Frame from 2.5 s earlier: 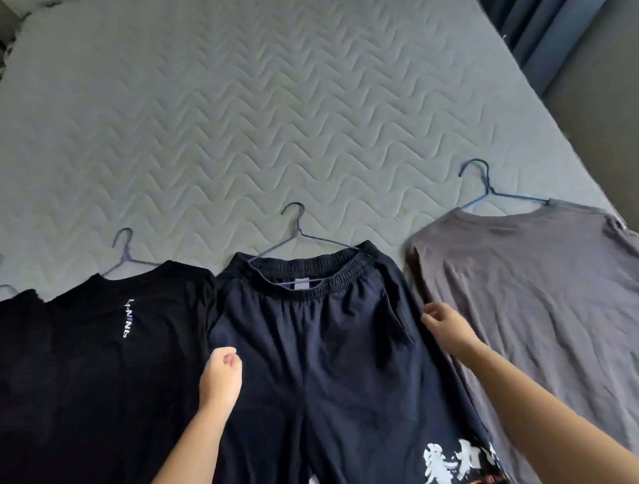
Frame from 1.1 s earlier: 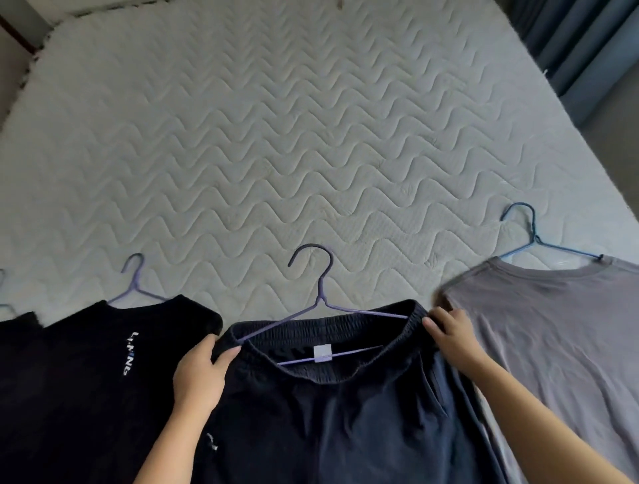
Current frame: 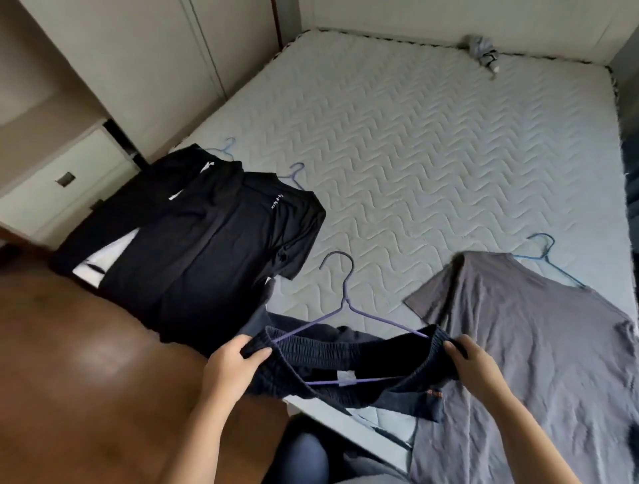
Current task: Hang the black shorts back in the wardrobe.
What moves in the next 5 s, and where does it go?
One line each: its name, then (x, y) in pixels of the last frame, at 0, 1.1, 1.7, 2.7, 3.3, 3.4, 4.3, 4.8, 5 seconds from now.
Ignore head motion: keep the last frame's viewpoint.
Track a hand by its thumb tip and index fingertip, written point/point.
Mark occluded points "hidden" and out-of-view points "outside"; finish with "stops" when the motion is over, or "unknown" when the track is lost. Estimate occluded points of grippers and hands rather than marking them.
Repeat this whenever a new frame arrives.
black shorts on purple hanger: (339, 367) outside outside outside outside outside outside outside outside
left hand: (268, 347)/(263, 346) outside outside outside outside outside outside outside outside
right hand: (444, 343)/(448, 354) (64, 483)/(81, 471) outside outside outside/(7, 137) outside/(15, 135) outside outside outside

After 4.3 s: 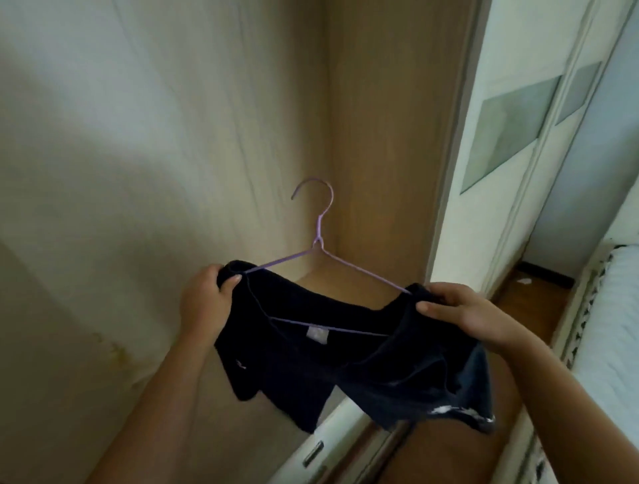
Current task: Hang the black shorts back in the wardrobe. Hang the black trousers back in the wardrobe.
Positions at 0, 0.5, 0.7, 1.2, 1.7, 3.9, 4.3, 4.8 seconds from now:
black shorts on purple hanger: (344, 354) (255, 330) (169, 311) outside outside hidden hidden hidden
left hand: (234, 270)/(224, 270) (50, 179)/(46, 165) outside unknown
right hand: (407, 301)/(413, 312) (243, 230)/(243, 252) (158, 165)/(154, 194) outside outside outside outside unknown

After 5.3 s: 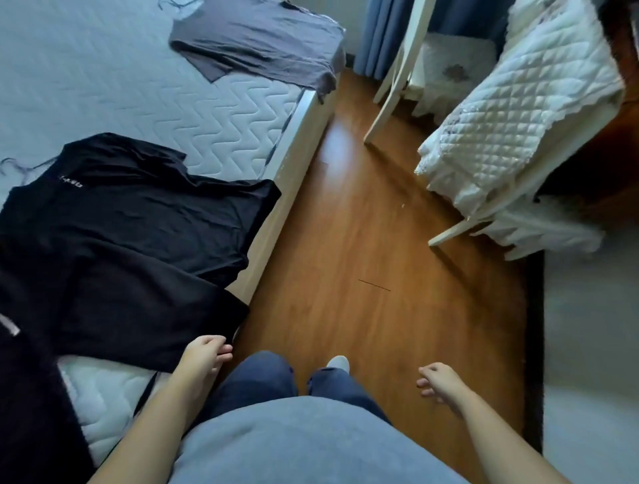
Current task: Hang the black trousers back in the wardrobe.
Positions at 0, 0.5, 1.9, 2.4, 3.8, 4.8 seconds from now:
black drawstring trousers on blue hanger: (70, 314) (70, 314) outside outside outside outside
left hand: (220, 337)/(227, 338) (126, 376)/(141, 374) outside outside outside/(11, 478) unknown
right hand: (422, 370)/(421, 375) (307, 267)/(308, 271) outside (1, 236)/(0, 238) (114, 241)/(119, 246) outside

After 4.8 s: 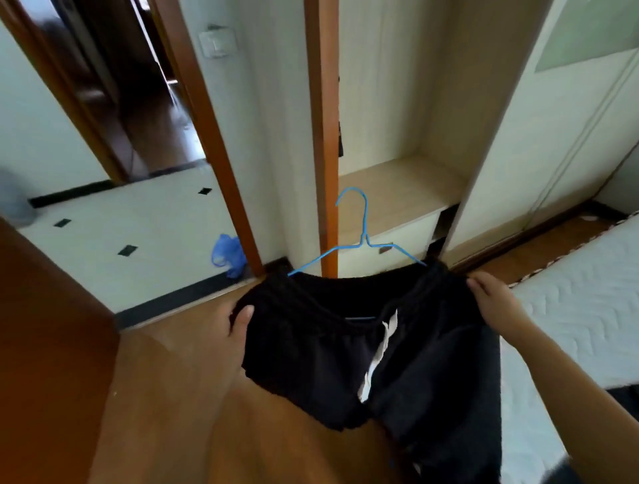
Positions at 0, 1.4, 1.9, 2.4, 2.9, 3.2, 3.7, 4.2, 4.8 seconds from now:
black shorts on purple hanger: (340, 140) (340, 140) (340, 140) (340, 140) (340, 140) (340, 140) outside outside (320, 4)
black drawstring trousers on blue hanger: (384, 354) (416, 140) (421, 129) (434, 81) (439, 23) (420, 13) outside outside (352, 1)
left hand: (251, 300)/(240, 299) (367, 102)/(369, 113) (376, 81)/(378, 89) (363, 24)/(362, 31) outside outside outside outside outside
right hand: (468, 279)/(462, 287) (560, 109)/(556, 116) (570, 79)/(569, 90) outside/(520, 21) outside outside outside outside outside

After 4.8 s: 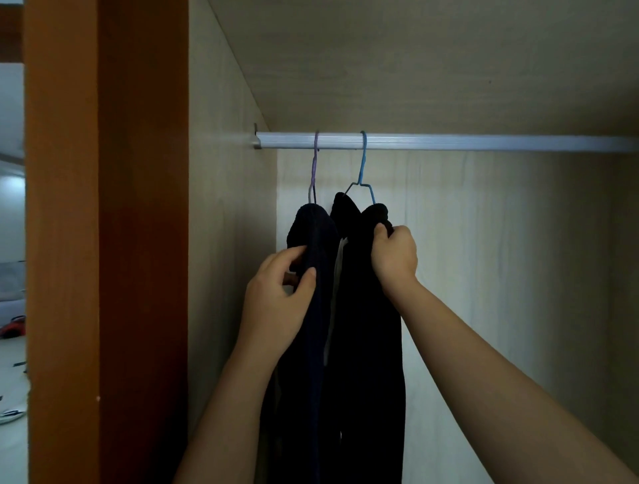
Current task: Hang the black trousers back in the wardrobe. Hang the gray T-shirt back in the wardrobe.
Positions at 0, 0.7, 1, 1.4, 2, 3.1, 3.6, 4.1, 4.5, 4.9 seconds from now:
black shorts on purple hanger: (305, 339) (318, 372) (322, 380) (319, 371) (328, 419) hidden hidden hidden hidden hidden
black drawstring trousers on blue hanger: (367, 339) (395, 370) (396, 400) (417, 403) (395, 451) hidden hidden hidden hidden hidden
left hand: (309, 266)/(309, 241) (332, 418)/(318, 369) (337, 468)/(320, 418) outside/(326, 463) outside unknown
right hand: (383, 223)/(381, 237) (405, 379)/(432, 332) (437, 470)/(431, 479) outside outside unknown

